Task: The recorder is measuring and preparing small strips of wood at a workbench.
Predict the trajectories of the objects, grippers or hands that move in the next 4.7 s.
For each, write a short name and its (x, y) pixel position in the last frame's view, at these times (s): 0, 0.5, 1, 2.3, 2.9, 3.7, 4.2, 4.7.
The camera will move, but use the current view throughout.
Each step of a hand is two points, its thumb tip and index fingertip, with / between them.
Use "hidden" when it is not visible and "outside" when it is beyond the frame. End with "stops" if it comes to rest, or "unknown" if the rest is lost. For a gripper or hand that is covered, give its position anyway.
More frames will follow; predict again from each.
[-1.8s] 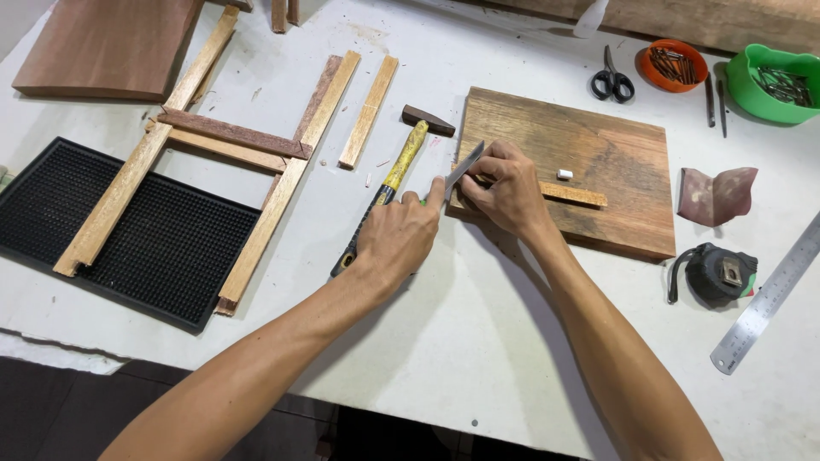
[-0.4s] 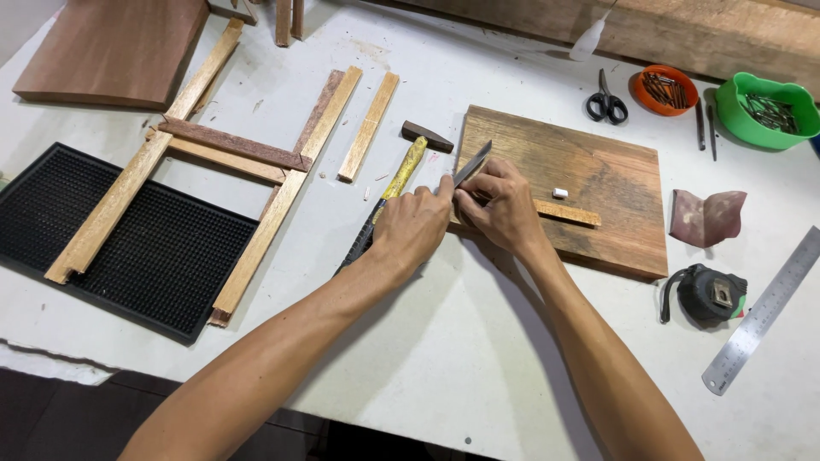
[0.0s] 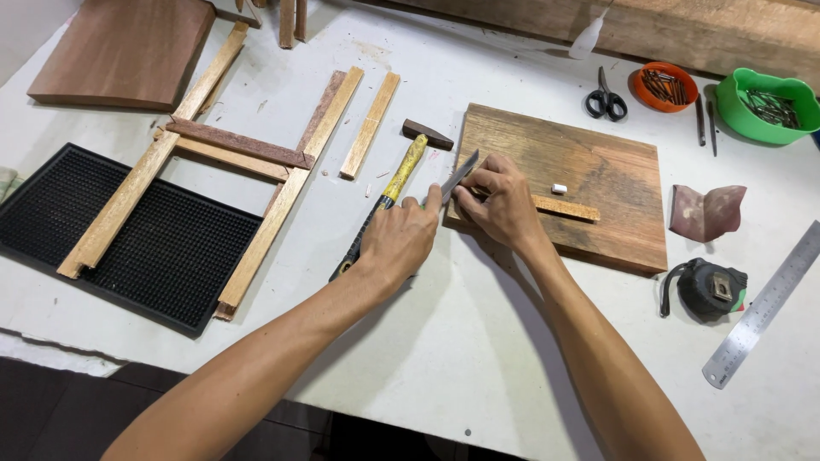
utility knife with green and black handle: (434, 204) (438, 192) (435, 199) (460, 210) (460, 210) (443, 205) (439, 202) (448, 194)
thin flat wood strip: (533, 202) (527, 198) (527, 197) (559, 187) (501, 158) (526, 191) stops
left hand: (418, 215)/(430, 183) (441, 212)/(435, 172) (444, 216)/(428, 192) (527, 192)/(524, 188) (488, 201)/(478, 193) (457, 202)/(445, 183) (441, 204)/(431, 189) (451, 197)/(439, 171)
right hand: (458, 191)/(464, 189) (461, 187)/(465, 185) (463, 188)/(463, 183) (569, 188)/(572, 181) (504, 155)/(514, 139) (511, 192)/(506, 186) (469, 184)/(471, 175) (457, 177)/(463, 167)

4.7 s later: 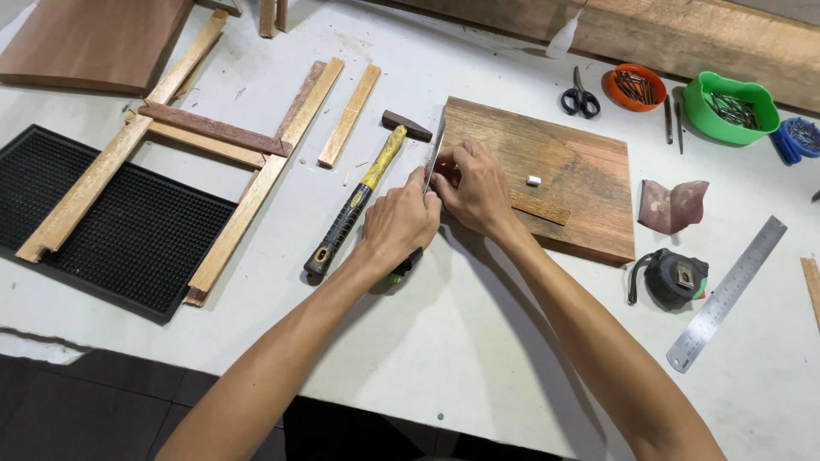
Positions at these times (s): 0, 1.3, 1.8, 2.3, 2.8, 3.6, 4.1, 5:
left hand: (428, 195)/(417, 170) (426, 190)/(419, 173) (425, 188)/(422, 170) (426, 187)/(423, 157) (425, 187)/(423, 170) (420, 193)/(411, 163) (422, 194)/(411, 150) (409, 221)/(415, 180)

